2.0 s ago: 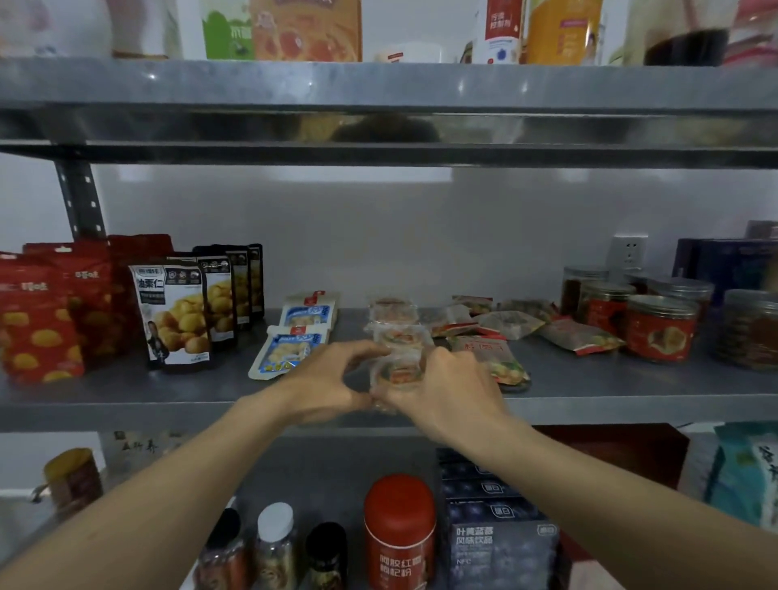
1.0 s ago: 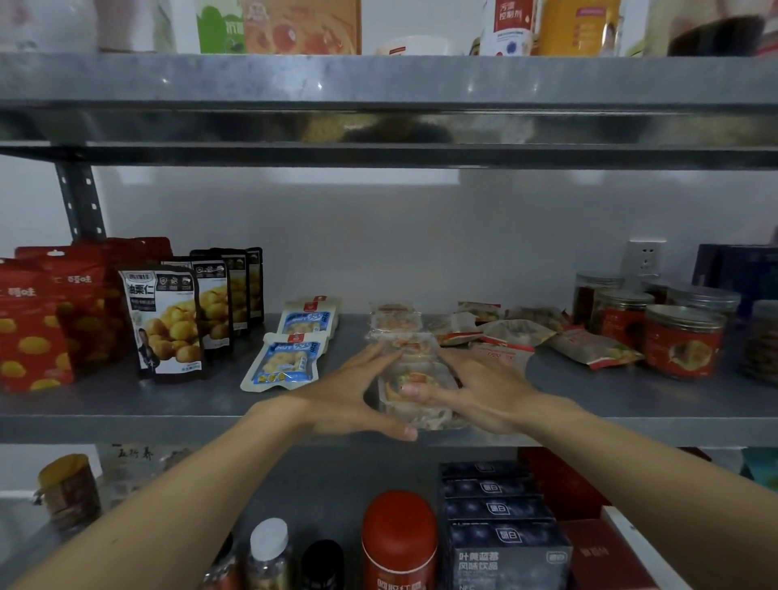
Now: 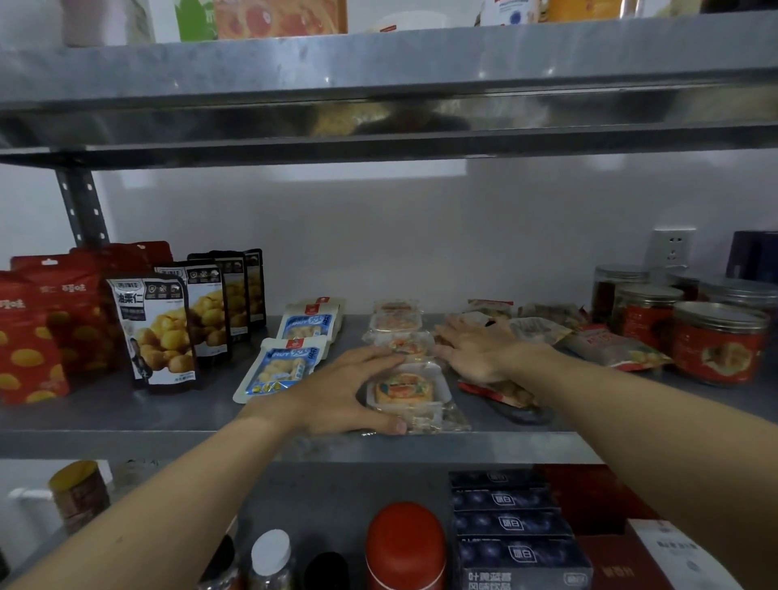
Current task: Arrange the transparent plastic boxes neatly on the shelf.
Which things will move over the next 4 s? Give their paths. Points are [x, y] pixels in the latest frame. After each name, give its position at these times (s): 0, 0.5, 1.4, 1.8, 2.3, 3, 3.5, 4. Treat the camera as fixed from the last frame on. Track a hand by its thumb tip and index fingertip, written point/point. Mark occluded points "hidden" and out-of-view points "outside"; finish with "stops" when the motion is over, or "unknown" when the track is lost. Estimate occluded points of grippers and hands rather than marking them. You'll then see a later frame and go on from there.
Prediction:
left hand: [404, 423]/[407, 348] [406, 423]/[409, 349] [399, 423]/[379, 346] [390, 388]/[374, 328] [381, 300]/[400, 324] [374, 300]/[393, 316] [366, 299]/[388, 310] [381, 300]/[400, 320]
right hand: [432, 335]/[437, 320] [448, 339]/[453, 334] [377, 364]/[389, 360] [383, 336]/[396, 330] [405, 303]/[408, 322] [403, 295]/[409, 310] [413, 297]/[428, 306] [399, 310]/[411, 309]

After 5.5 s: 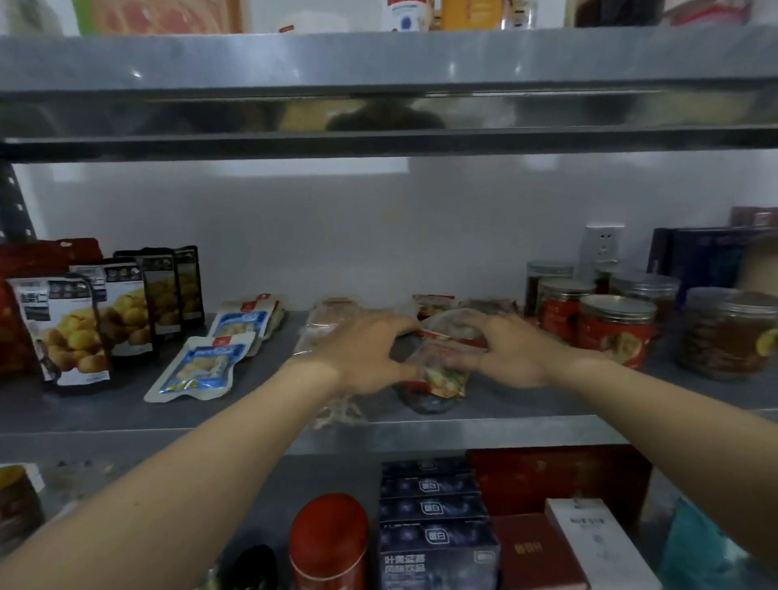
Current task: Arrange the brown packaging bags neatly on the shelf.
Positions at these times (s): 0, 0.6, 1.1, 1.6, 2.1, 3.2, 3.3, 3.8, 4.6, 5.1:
brown dried longan bag: [440, 369] [452, 367] [465, 338] [459, 352] [469, 366] [475, 373] [475, 373] [475, 374] [474, 375] [461, 371]
brown dried longan bag: [528, 340] [528, 340] [528, 340] [528, 340] [521, 350] [520, 369] [521, 368] [521, 369] [517, 371] [535, 370]
left hand: [430, 367]/[423, 315] [451, 350]/[451, 344] [473, 364]/[465, 328] [465, 369]/[458, 331] [467, 360]/[464, 336] [478, 372]/[475, 344] [477, 373]/[474, 345] [478, 372]/[476, 344] [487, 359]/[479, 329] [419, 330]/[413, 295]
right hand: [440, 357]/[443, 315] [461, 365]/[464, 335] [476, 363]/[485, 299] [511, 340]/[511, 295] [520, 362]/[515, 327] [523, 372]/[501, 346] [524, 373]/[501, 346] [525, 372]/[502, 350] [512, 367]/[494, 338] [456, 326]/[443, 288]

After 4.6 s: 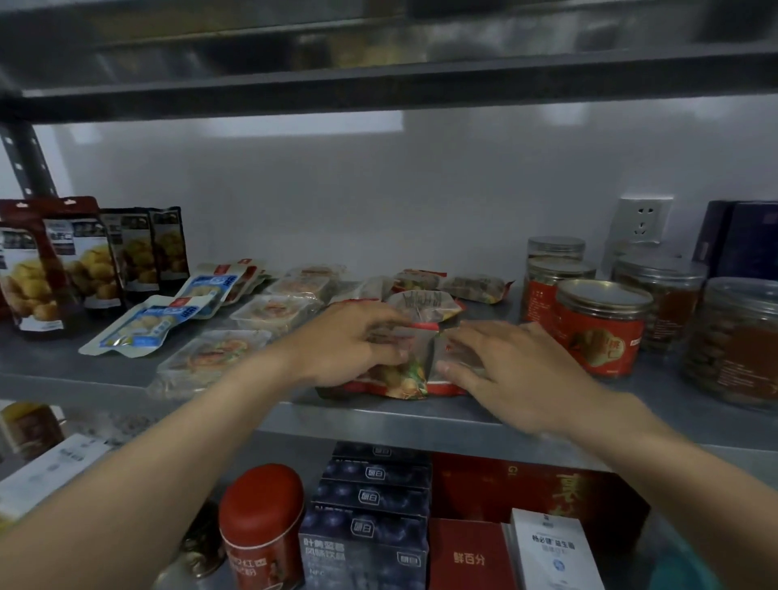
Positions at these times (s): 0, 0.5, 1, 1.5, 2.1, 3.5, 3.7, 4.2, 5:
brown dried longan bag: [399, 361] [372, 337] stops
brown dried longan bag: [362, 292] [370, 287] [376, 272] [394, 230] [422, 231] [386, 302] [396, 307] [396, 315] [396, 315]
brown dried longan bag: [423, 305] [407, 300] [414, 303] [437, 300] [437, 300] [438, 295] [440, 265] [421, 235] [429, 242]
left hand: [412, 345]/[419, 309] [374, 306]/[378, 267] [364, 272]/[366, 260] [378, 217]/[386, 209] [404, 223]/[410, 234] [391, 291]/[386, 295] [398, 286]/[380, 292] [417, 243]/[410, 243] [431, 235]/[435, 242]
right hand: [435, 357]/[435, 321] [405, 304]/[404, 261] [429, 315]/[421, 287] [395, 232]/[423, 212] [409, 234]/[417, 230] [437, 312]/[447, 280] [440, 281]/[461, 248] [430, 236]/[414, 246] [435, 232]/[429, 242]

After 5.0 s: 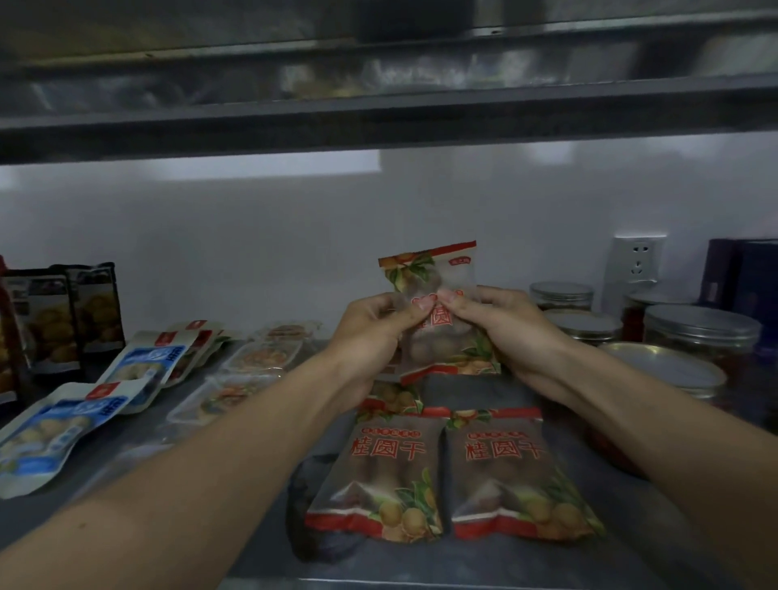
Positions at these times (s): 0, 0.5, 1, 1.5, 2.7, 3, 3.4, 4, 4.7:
brown dried longan bag: [391, 395] [391, 395] [391, 395] [391, 395] [381, 384] [378, 382] [378, 388] stops
brown dried longan bag: [438, 313] [455, 323] [456, 324] [454, 322] [441, 386] [437, 385] [452, 386] stops
brown dried longan bag: [400, 338] [400, 338] [400, 338] [400, 338] [400, 338] [400, 338] [400, 338] [396, 330] [378, 280]
left hand: [433, 297]/[436, 302] [434, 308]/[434, 330] [459, 327]/[438, 314] [435, 310]/[441, 323] [433, 433]/[403, 365] [429, 430]/[403, 364] [427, 381]/[414, 328] [393, 313]/[377, 319] [384, 296]/[368, 280]
right hand: [440, 295]/[429, 304] [450, 309]/[447, 315] [459, 310]/[453, 301] [454, 306]/[455, 300] [435, 375]/[440, 383] [421, 378]/[429, 379] [411, 347]/[424, 324] [406, 323]/[420, 313] [385, 291]/[401, 277]

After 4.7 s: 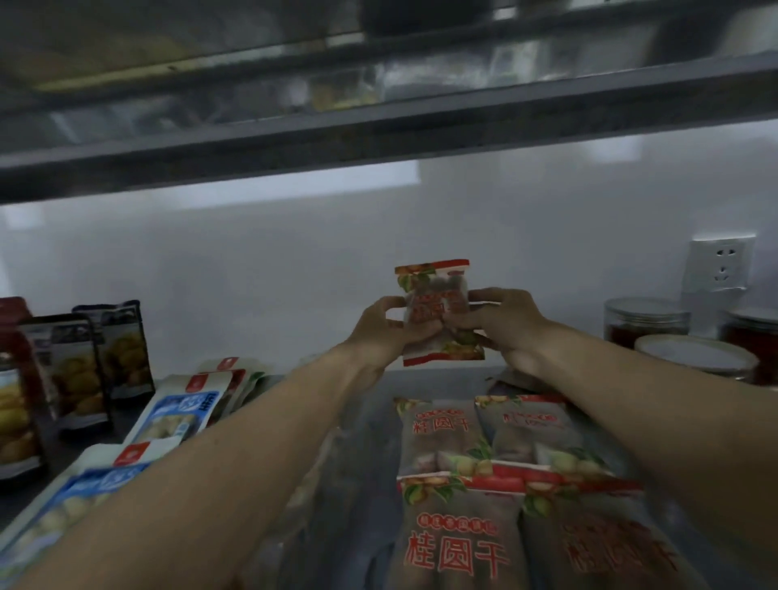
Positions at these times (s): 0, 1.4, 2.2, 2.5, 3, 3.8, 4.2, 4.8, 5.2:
brown dried longan bag: [438, 311] [428, 379] [437, 381] stops
brown dried longan bag: [520, 381] hidden [509, 342] [475, 301] [493, 303] [514, 358] [488, 372] [491, 373] [504, 378]
left hand: [442, 327]/[417, 307] [458, 456]/[456, 399] [471, 377]/[459, 322] [482, 311]/[443, 286] [495, 308]/[474, 302] [501, 438]/[465, 379] [496, 431]/[464, 398] [499, 418]/[460, 379] [507, 481]/[471, 411]
right hand: [442, 321]/[456, 302] [427, 395]/[419, 385] [518, 352]/[518, 333] [489, 299]/[483, 296] [509, 331]/[505, 319] [529, 347]/[516, 355] [475, 364]/[491, 356] [468, 383]/[483, 368] [473, 438]/[486, 410]

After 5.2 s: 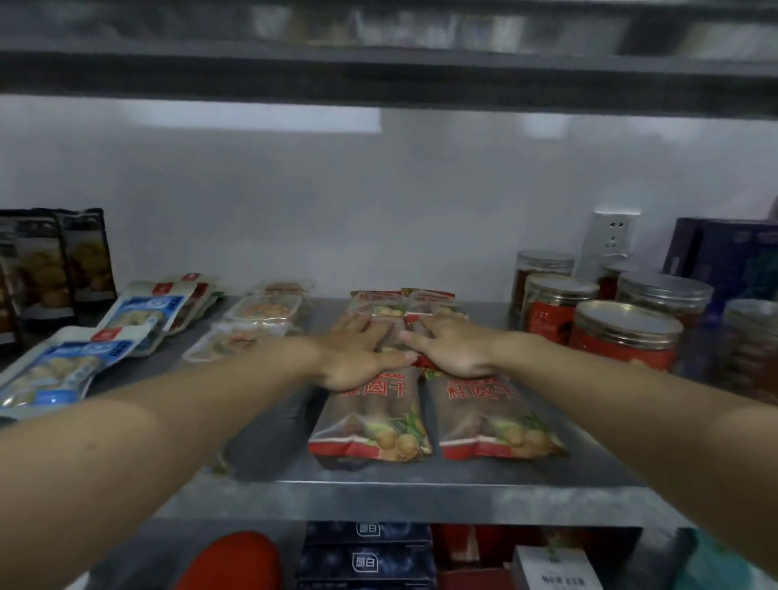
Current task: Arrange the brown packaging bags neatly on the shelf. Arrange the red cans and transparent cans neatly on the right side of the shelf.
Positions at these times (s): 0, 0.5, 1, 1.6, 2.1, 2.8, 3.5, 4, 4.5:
brown dried longan bag: [373, 416] [376, 420] [364, 422] [405, 403] stops
brown dried longan bag: [489, 416] [485, 418] [477, 418] [471, 412] stops
red can with metal lid: [624, 341] [624, 341] [624, 341] [624, 341] [623, 362] stops
red can with metal lid: [558, 307] [558, 307] [558, 307] [558, 307] [558, 307] [558, 307] [558, 307] [557, 312] [548, 262]
left hand: [416, 355]/[399, 317] [428, 384]/[409, 337] [420, 385]/[411, 343] [576, 354]/[545, 271] [626, 369]/[611, 308] [631, 369]/[618, 323] [567, 280]/[562, 252] [553, 300]/[547, 274] [556, 235]/[540, 206]
right hand: [396, 330]/[412, 320] [397, 348]/[412, 329] [389, 346]/[409, 323] [589, 312]/[595, 230] [641, 347]/[636, 317] [656, 366]/[639, 324] [622, 257]/[607, 234] [542, 293]/[548, 258] [524, 214]/[558, 213]

